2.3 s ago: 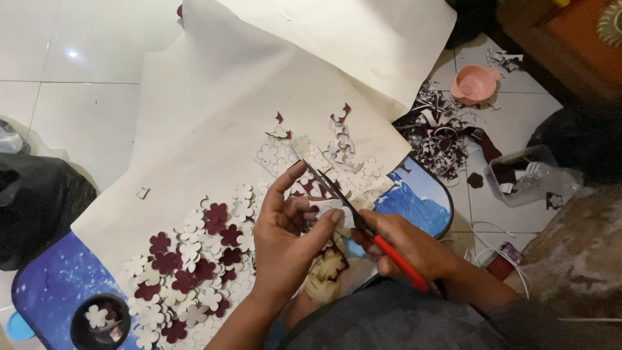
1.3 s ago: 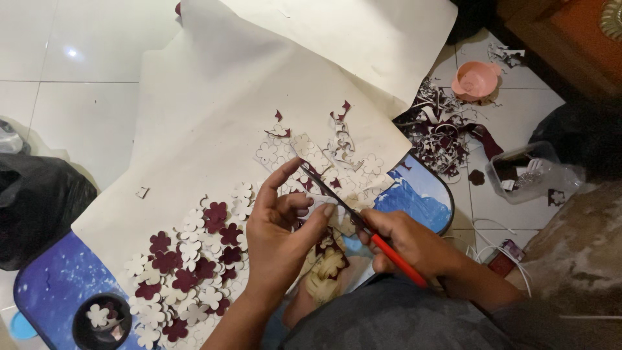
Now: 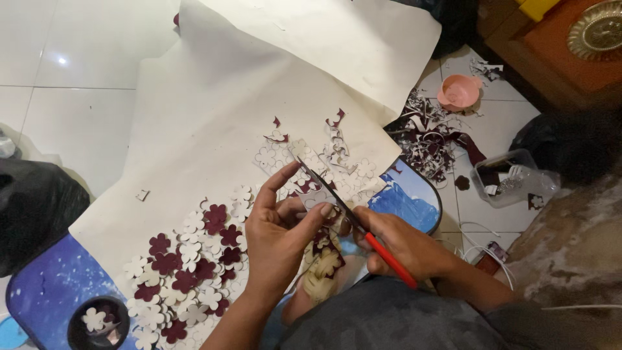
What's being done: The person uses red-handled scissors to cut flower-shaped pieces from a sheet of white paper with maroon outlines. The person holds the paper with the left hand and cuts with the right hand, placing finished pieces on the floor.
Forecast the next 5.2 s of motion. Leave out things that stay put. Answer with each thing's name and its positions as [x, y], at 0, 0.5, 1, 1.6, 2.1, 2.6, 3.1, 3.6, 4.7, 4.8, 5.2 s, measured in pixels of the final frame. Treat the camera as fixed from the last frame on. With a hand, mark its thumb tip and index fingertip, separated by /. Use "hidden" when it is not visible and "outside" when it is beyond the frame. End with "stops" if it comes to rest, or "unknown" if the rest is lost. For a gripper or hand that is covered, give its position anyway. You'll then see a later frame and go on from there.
small white paper flower cutout: [318, 201] [316, 199] [319, 202] [318, 203] [310, 203] [319, 206] [328, 206] [330, 207] [331, 211] [330, 212] [325, 211]
left hand: [325, 208]/[298, 164] [316, 207]/[286, 164] [322, 211]/[291, 166] [319, 212]/[285, 164] [309, 210]/[270, 161] [315, 211]/[290, 169] [334, 216]/[329, 208] [336, 218]/[329, 215] [330, 215]/[316, 190] [328, 214]/[313, 189] [316, 210]/[300, 183]
right hand: [376, 264]/[346, 228] [381, 264]/[357, 243] [374, 265]/[347, 239] [380, 268]/[356, 242] [383, 272]/[370, 252] [374, 269]/[348, 242] [381, 267]/[321, 222] [372, 260]/[328, 230] [384, 259]/[349, 243] [385, 261]/[354, 245] [378, 261]/[353, 248]

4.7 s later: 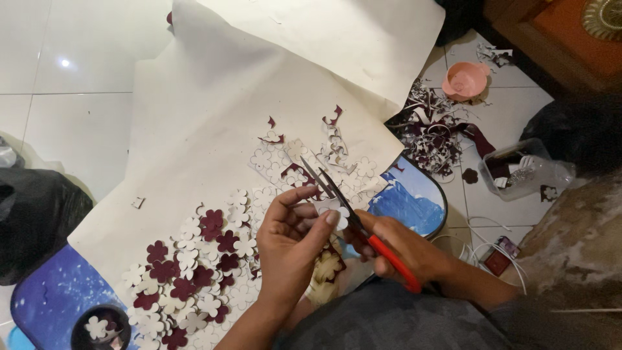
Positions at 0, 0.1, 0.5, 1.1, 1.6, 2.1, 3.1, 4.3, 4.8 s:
small white paper flower cutout: [331, 212] [330, 212] [325, 212] [310, 203] [315, 211] [312, 207] [318, 206] [330, 209] [334, 207]
left hand: [331, 216]/[316, 190] [328, 215]/[313, 190] [316, 211]/[299, 183] [306, 206]/[280, 172] [326, 219]/[298, 176] [314, 213]/[281, 167] [317, 216]/[279, 166] [338, 219]/[322, 193] [331, 215]/[323, 200]
right hand: [386, 263]/[351, 244] [386, 264]/[357, 245] [380, 264]/[356, 248] [380, 270]/[369, 252] [379, 271]/[349, 239] [382, 270]/[364, 249] [383, 271]/[365, 251] [378, 264]/[338, 239] [374, 264]/[346, 240]

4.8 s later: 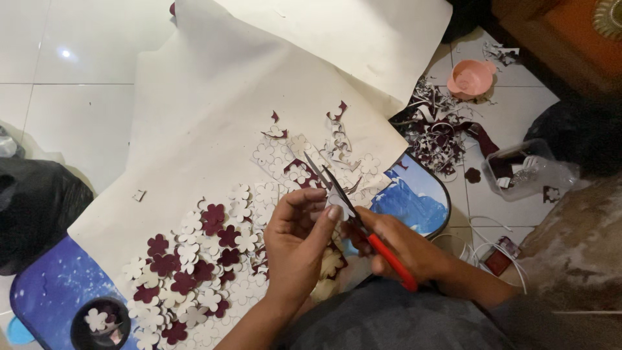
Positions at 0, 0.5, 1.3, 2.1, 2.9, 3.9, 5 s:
small white paper flower cutout: [336, 203] [341, 212] [331, 210] [318, 205] [313, 201] [324, 205] [328, 203]
left hand: [334, 212]/[325, 196] [332, 214]/[330, 202] [321, 212]/[308, 184] [325, 212]/[298, 173] [314, 210]/[287, 169] [316, 210]/[287, 169] [327, 214]/[307, 184]
right hand: [376, 261]/[347, 238] [384, 268]/[347, 230] [383, 264]/[362, 246] [377, 267]/[359, 240] [386, 269]/[369, 249] [384, 269]/[361, 245] [383, 264]/[352, 241]

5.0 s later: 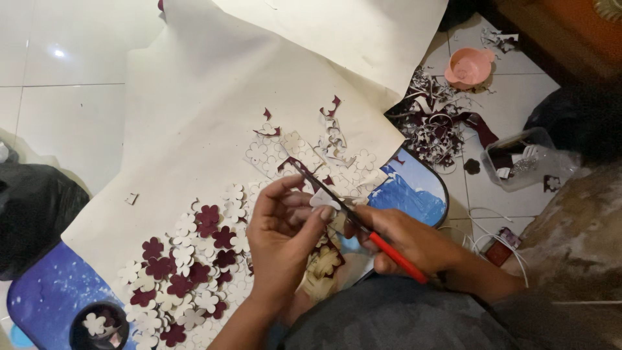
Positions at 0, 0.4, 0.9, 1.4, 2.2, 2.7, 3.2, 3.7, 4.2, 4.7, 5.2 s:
small white paper flower cutout: [325, 200] [330, 203] [332, 207] [332, 207] [326, 211] [311, 204] [321, 209] [317, 204] [309, 201] [316, 205] [319, 203]
left hand: [323, 212]/[302, 181] [329, 211]/[323, 204] [330, 212]/[321, 208] [328, 211]/[321, 200] [320, 211]/[305, 188] [307, 205]/[282, 173] [325, 217]/[302, 181] [316, 213]/[293, 175] [310, 207]/[282, 171] [315, 212]/[283, 167] [310, 206]/[281, 163]
right hand: [380, 261]/[350, 238] [380, 260]/[355, 241] [381, 264]/[358, 238] [380, 260]/[352, 236] [379, 263]/[356, 238] [380, 273]/[375, 247] [385, 265]/[353, 233] [384, 264]/[369, 245] [383, 268]/[366, 246] [385, 274]/[366, 243] [382, 270]/[362, 243]

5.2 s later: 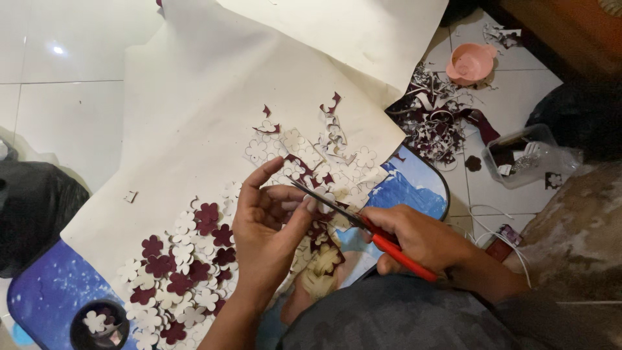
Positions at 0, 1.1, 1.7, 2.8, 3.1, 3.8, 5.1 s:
red-handled scissors: [363, 227] [361, 223] [359, 222] [363, 223] [362, 224] [376, 195] [376, 188]
small white paper flower cutout: [319, 200] [336, 204] [334, 203] [330, 210] [325, 209] hidden hidden
left hand: [310, 204]/[281, 161] [337, 212]/[328, 196] [332, 208]/[320, 192] [322, 211]/[314, 192] [316, 208]/[306, 186] [247, 216]/[229, 199] [228, 225]/[225, 201]
right hand: [383, 268]/[363, 240] [381, 264]/[349, 234] [374, 263]/[358, 237] [385, 265]/[362, 235] [382, 266]/[367, 240] [396, 219]/[379, 224] [394, 207]/[381, 216]

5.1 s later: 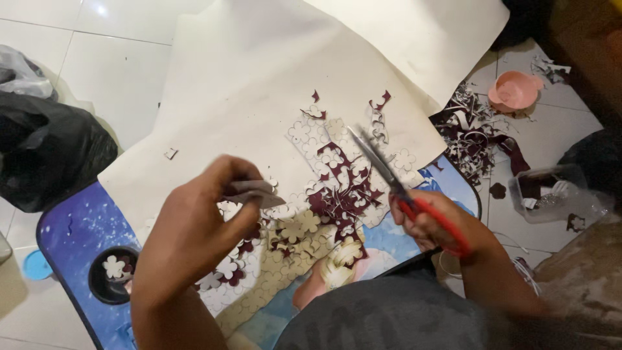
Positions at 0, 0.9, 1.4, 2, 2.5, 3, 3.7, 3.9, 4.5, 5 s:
red-handled scissors: [401, 194] [337, 124] [353, 101] [340, 138] [330, 176] [330, 182] [333, 182] [333, 182] [336, 181] [344, 194]
paper strip with flower outlines: [257, 198] [249, 155] [313, 177] [259, 151] [271, 165] [277, 164] [277, 162] [276, 161] [277, 155] [283, 164]
paper strip with flower outlines: [251, 186] [228, 140] [269, 140] [307, 141] stops
left hand: [256, 200]/[257, 177] [231, 154]/[212, 126] [308, 180]/[277, 135] [248, 169]/[235, 156] [278, 179]/[264, 168] [282, 181]/[269, 169] [285, 178]/[271, 163] [285, 178]/[272, 163] [278, 178]/[261, 158] [294, 184]/[282, 169]
right hand: [418, 216]/[399, 223] [340, 154]/[352, 141] [352, 138]/[360, 122] [341, 168]/[329, 156] [334, 217]/[323, 179] [349, 215]/[319, 187] [351, 217]/[323, 181] [355, 214]/[331, 194] [353, 213]/[346, 196] [354, 242]/[355, 198]

